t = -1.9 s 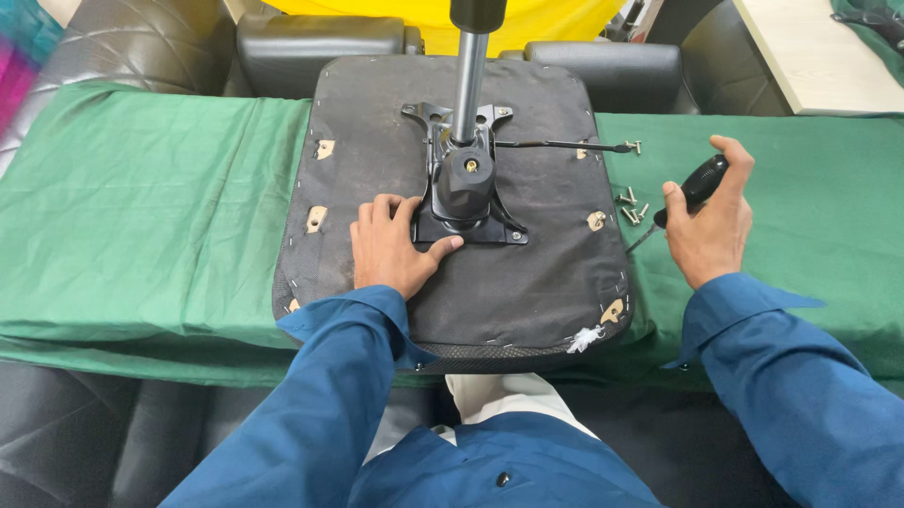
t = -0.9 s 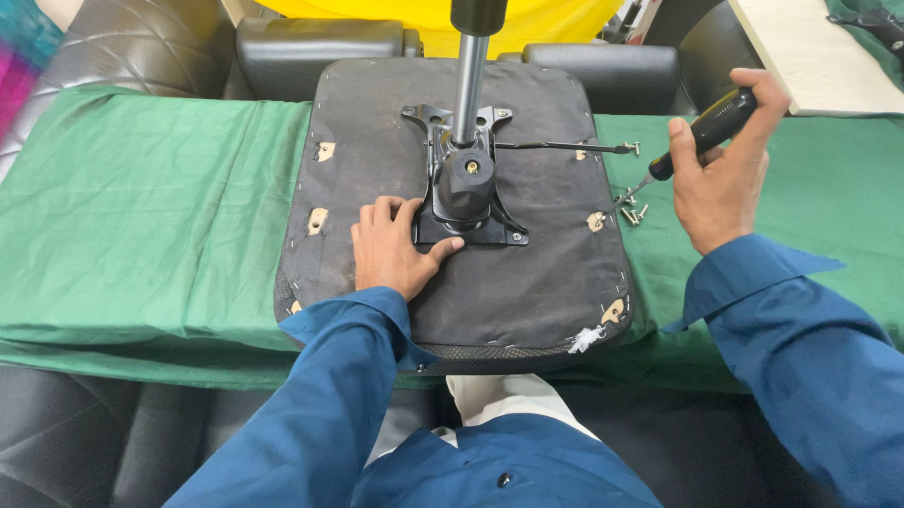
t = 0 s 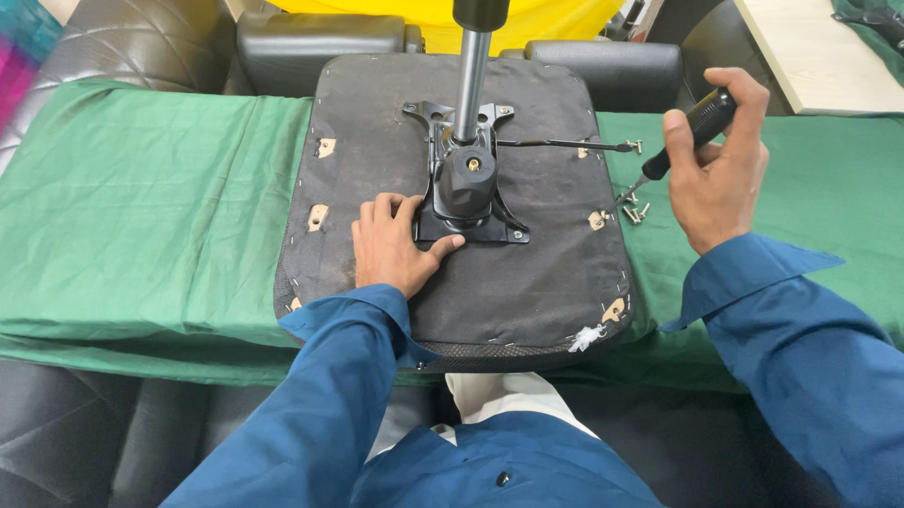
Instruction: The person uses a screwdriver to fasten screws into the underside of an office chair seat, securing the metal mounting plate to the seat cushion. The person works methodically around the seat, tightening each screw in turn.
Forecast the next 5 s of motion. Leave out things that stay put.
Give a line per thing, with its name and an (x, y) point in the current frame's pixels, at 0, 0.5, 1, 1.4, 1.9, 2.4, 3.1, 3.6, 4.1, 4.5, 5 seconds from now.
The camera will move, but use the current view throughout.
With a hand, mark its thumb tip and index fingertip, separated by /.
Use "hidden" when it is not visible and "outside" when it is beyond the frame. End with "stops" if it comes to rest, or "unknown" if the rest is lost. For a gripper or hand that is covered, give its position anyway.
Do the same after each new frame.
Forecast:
black-handled screwdriver: (670, 152) (672, 155) (666, 152) (668, 150) (668, 149) (669, 147) (659, 150) (663, 149) (654, 149) (654, 143) (654, 139)
right hand: (674, 119)/(715, 79) (694, 114)/(718, 83) (675, 108)/(701, 72) (678, 115)/(706, 76) (674, 115)/(711, 66) (689, 118)/(726, 60) (668, 118)/(701, 76) (672, 116)/(707, 76) (668, 114)/(696, 65) (654, 100)/(674, 70) (672, 96)/(678, 53)

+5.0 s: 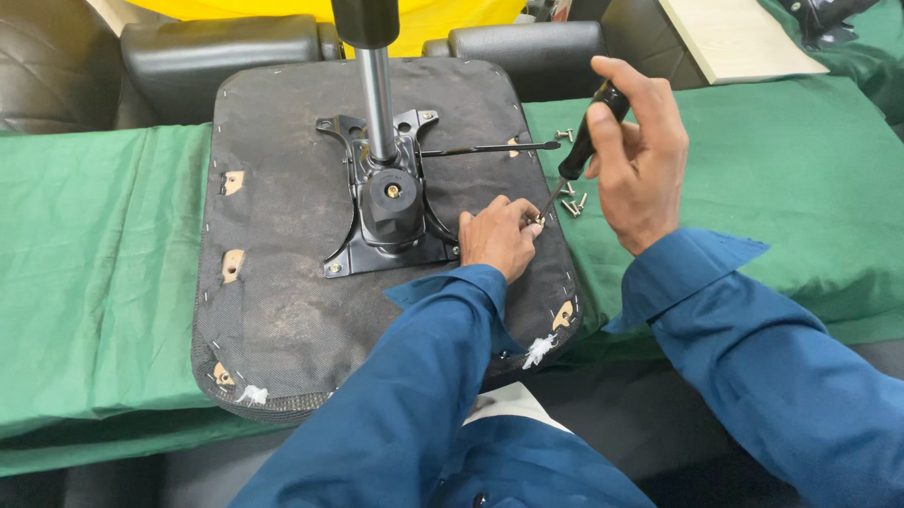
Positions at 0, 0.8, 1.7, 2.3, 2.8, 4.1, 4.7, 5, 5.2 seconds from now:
left hand: (538, 228)/(536, 220) (513, 279)/(496, 230) (505, 283)/(487, 228) (493, 304)/(480, 242) (493, 308)/(475, 247) (515, 301)/(490, 285) (482, 302)/(468, 263) stops
right hand: (596, 106)/(596, 60) (594, 107)/(605, 76) (639, 121)/(636, 69) (626, 118)/(629, 69) (607, 116)/(614, 76) (629, 120)/(630, 72) (603, 98)/(613, 69) (603, 106)/(605, 73) (609, 95)/(608, 74)

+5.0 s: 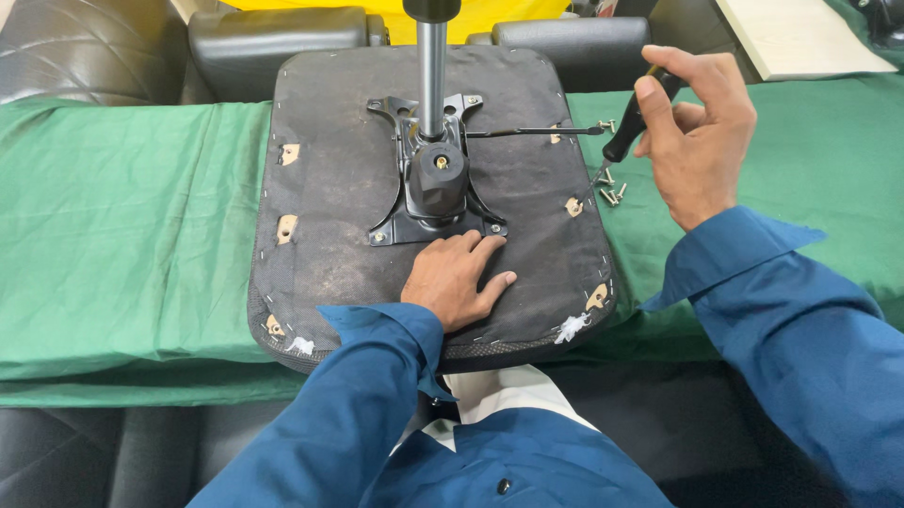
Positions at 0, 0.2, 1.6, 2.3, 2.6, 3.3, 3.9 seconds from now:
right hand: (642, 82)/(646, 49) (649, 72)/(650, 51) (641, 87)/(651, 59) (679, 99)/(674, 46) (638, 88)/(643, 62) (669, 89)/(656, 49) (667, 97)/(666, 50)

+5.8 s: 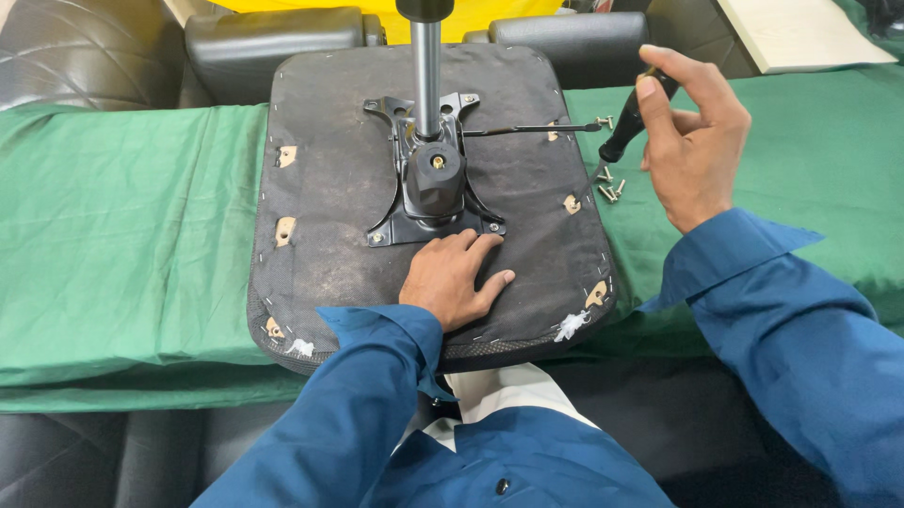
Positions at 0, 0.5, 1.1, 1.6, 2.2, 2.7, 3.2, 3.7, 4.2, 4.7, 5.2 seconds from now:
right hand: (647, 89)/(645, 59) (643, 78)/(646, 59) (645, 78)/(644, 55) (640, 87)/(640, 64) (661, 88)/(650, 58) (666, 88)/(656, 50) (664, 88)/(650, 58) (664, 90)/(657, 54) (665, 96)/(658, 58) (667, 89)/(659, 57) (666, 87)/(654, 66)

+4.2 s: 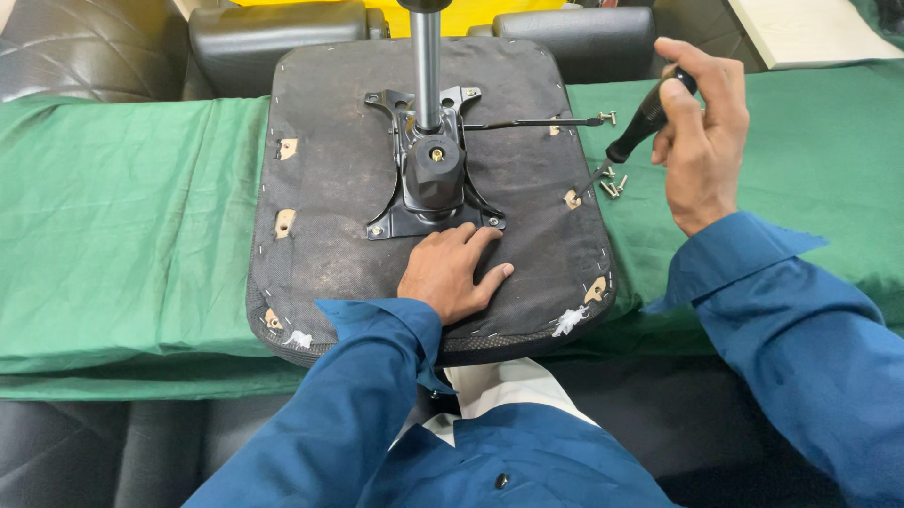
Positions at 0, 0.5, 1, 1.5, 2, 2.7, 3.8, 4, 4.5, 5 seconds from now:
right hand: (668, 90)/(661, 51) (670, 83)/(662, 51) (669, 81)/(657, 60) (656, 76)/(652, 59) (657, 81)/(657, 53) (654, 95)/(657, 55) (647, 85)/(651, 62) (668, 93)/(662, 52) (656, 94)/(655, 55) (647, 97)/(654, 61)

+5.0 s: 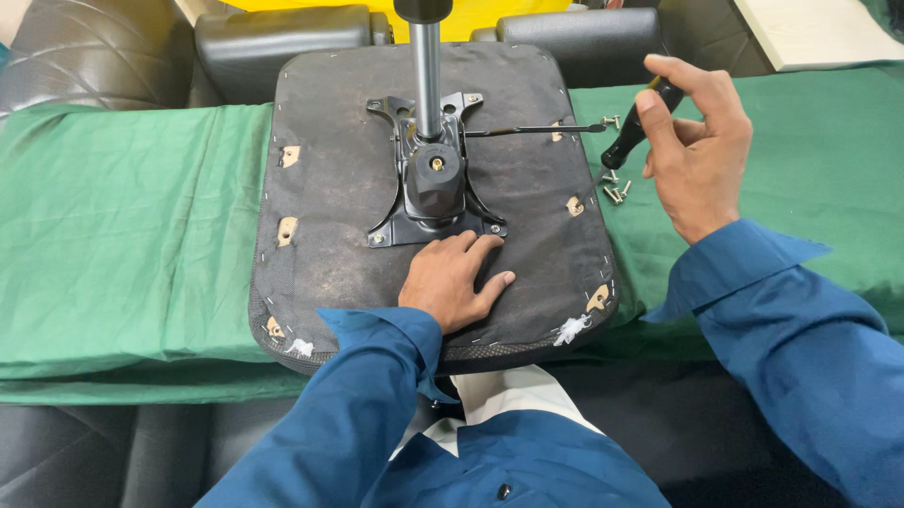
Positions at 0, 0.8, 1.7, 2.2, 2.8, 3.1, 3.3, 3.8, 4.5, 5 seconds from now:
black-handled screwdriver: (626, 143) (628, 141) (663, 144) (675, 182) (666, 208) (647, 164) stops
silver screw: (579, 203) (579, 204) (588, 203) (713, 121) stops
silver screw: (626, 189) (626, 189) (626, 189) (626, 189) (626, 189) (626, 189) (624, 197) (623, 200) (625, 203) (611, 232)
left hand: (510, 277)/(497, 243) (510, 277)/(498, 243) (512, 278)/(499, 243) (513, 278)/(500, 243) (512, 278)/(499, 243) (510, 278)/(498, 243) (510, 277)/(498, 243) (509, 276)/(497, 242) (510, 277)/(498, 242) (547, 288)/(532, 253)
right hand: (648, 102)/(655, 66) (652, 104)/(655, 59) (678, 114)/(715, 79) (741, 184)/(747, 189) (664, 233)/(686, 222) (624, 203)/(623, 180) (620, 207)/(622, 191) (619, 207)/(626, 195) (624, 210)/(626, 196) (632, 227)/(621, 223)

